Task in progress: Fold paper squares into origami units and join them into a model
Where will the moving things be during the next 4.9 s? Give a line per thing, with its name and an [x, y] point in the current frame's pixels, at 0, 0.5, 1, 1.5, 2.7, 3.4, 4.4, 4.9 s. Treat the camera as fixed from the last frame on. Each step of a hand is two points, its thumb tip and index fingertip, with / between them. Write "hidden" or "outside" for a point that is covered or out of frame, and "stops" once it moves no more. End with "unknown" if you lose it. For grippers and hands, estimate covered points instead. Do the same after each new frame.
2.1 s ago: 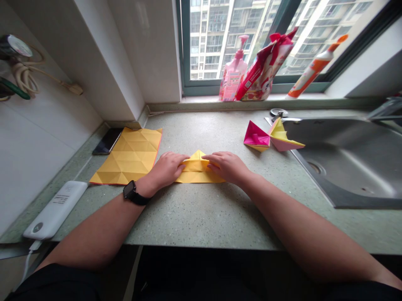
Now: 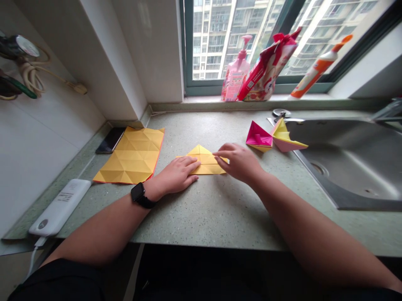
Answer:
left hand: [198, 178]/[202, 166] [191, 171]/[191, 172] [180, 170]/[168, 168] [179, 168]/[179, 172] [196, 177]/[195, 170] [194, 178]/[194, 169] [188, 168]/[189, 171] [189, 165]/[193, 162]
right hand: [216, 157]/[212, 158] [206, 171]/[203, 169] [206, 175]/[202, 169] [206, 175]/[202, 167] [220, 155]/[215, 142] [211, 166]/[204, 168] [212, 167]/[203, 165] [214, 162]/[208, 153]

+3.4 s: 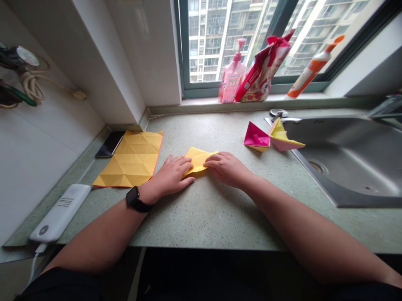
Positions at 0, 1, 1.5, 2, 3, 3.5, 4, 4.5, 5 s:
left hand: [193, 180]/[194, 171] [187, 170]/[189, 173] [188, 167]/[192, 164] [192, 170]/[197, 174] [197, 176]/[197, 178] [195, 177]/[198, 178] [194, 176]/[196, 180] [195, 176]/[201, 177] [183, 175]/[181, 177]
right hand: [210, 168]/[203, 170] [211, 168]/[203, 167] [213, 164]/[206, 154] [213, 164]/[206, 156] [203, 168]/[203, 157] [214, 169]/[215, 153] [230, 158]/[224, 144] [213, 170]/[199, 173] [214, 170]/[200, 173]

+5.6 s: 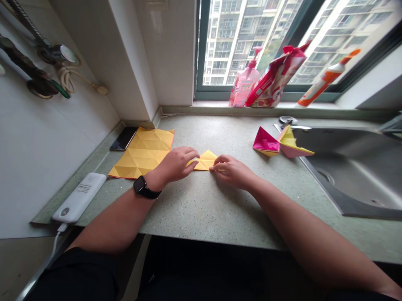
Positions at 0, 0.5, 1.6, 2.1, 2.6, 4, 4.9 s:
folded yellow origami paper: [206, 161] [202, 158] [199, 163] stops
left hand: [197, 162]/[199, 161] [202, 182]/[203, 169] [204, 179]/[204, 175] [203, 178]/[208, 175] [204, 180]/[211, 175] [206, 184]/[211, 177] [207, 184]/[214, 170]
right hand: [215, 172]/[210, 173] [216, 166]/[211, 160] [219, 169]/[214, 172] [220, 170]/[216, 173] [218, 167]/[213, 166] [215, 168]/[214, 156] [218, 168]/[213, 171]

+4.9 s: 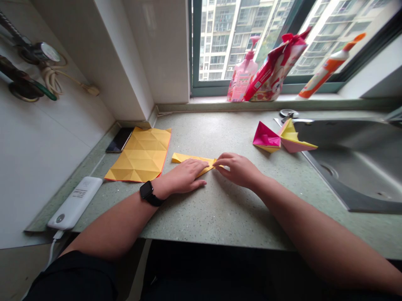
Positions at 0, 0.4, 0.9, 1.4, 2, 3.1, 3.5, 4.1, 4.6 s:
folded yellow origami paper: [195, 161] [210, 164] [209, 160] [206, 158] stops
left hand: [206, 184]/[212, 169] [199, 176]/[198, 167] [199, 174]/[196, 174] [202, 176]/[202, 176] [202, 174]/[202, 177] [202, 175]/[201, 177] [200, 174]/[198, 172] stops
right hand: [217, 167]/[212, 169] [223, 160]/[219, 161] [211, 175]/[203, 174] [212, 172]/[205, 172] [211, 172]/[203, 170] [214, 168]/[207, 167] [211, 177]/[203, 173] stops

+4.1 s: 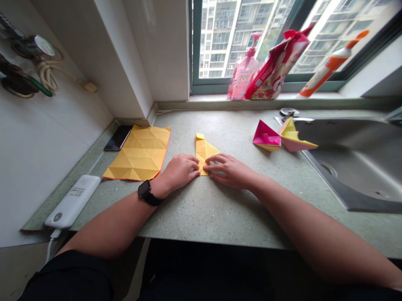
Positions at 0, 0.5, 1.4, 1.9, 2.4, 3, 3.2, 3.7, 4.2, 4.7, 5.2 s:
folded yellow origami paper: [204, 154] [205, 154] [204, 154] [207, 154] [210, 157] [210, 160] [212, 157] [210, 151] [210, 141] [208, 144] [209, 155]
left hand: [198, 172]/[199, 173] [199, 172]/[198, 171] [201, 172]/[202, 167] [196, 172]/[200, 169] [192, 168]/[199, 166] [195, 164]/[203, 160] [198, 166]/[206, 162] [192, 155]/[200, 153] [193, 145]/[192, 145] [188, 150]/[184, 136] [187, 161]/[194, 154]
right hand: [210, 176]/[203, 173] [210, 176]/[203, 172] [210, 176]/[202, 172] [220, 160]/[213, 150] [217, 164]/[211, 151] [217, 163]/[210, 157] [221, 157]/[217, 159] [222, 157]/[220, 138] [226, 149]/[225, 150] [228, 148]/[226, 138] [228, 156]/[226, 144]

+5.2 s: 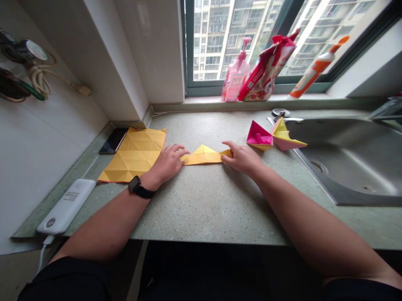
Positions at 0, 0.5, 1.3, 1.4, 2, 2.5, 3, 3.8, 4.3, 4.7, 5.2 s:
folded yellow origami paper: [204, 156] [203, 155] [199, 161] [197, 160] [190, 156] [189, 157] [191, 158] [190, 158] [191, 159] [190, 159] [206, 161]
left hand: [182, 162]/[190, 155] [188, 166]/[195, 166] [193, 167]/[199, 166] [192, 167]/[197, 165] [197, 171]/[200, 174] [198, 174]/[204, 173] [197, 176]/[207, 172] [199, 181]/[206, 176] [199, 181]/[206, 176] [200, 178]/[206, 170] [195, 173]/[191, 169]
right hand: [223, 156]/[221, 145] [215, 161]/[209, 158] [207, 169]/[200, 164] [206, 171]/[200, 167] [208, 172]/[205, 173] [210, 168]/[209, 171] [210, 166]/[212, 168] [208, 168]/[208, 153] [218, 156]/[212, 152] [210, 169]/[204, 171] [220, 156]/[217, 155]

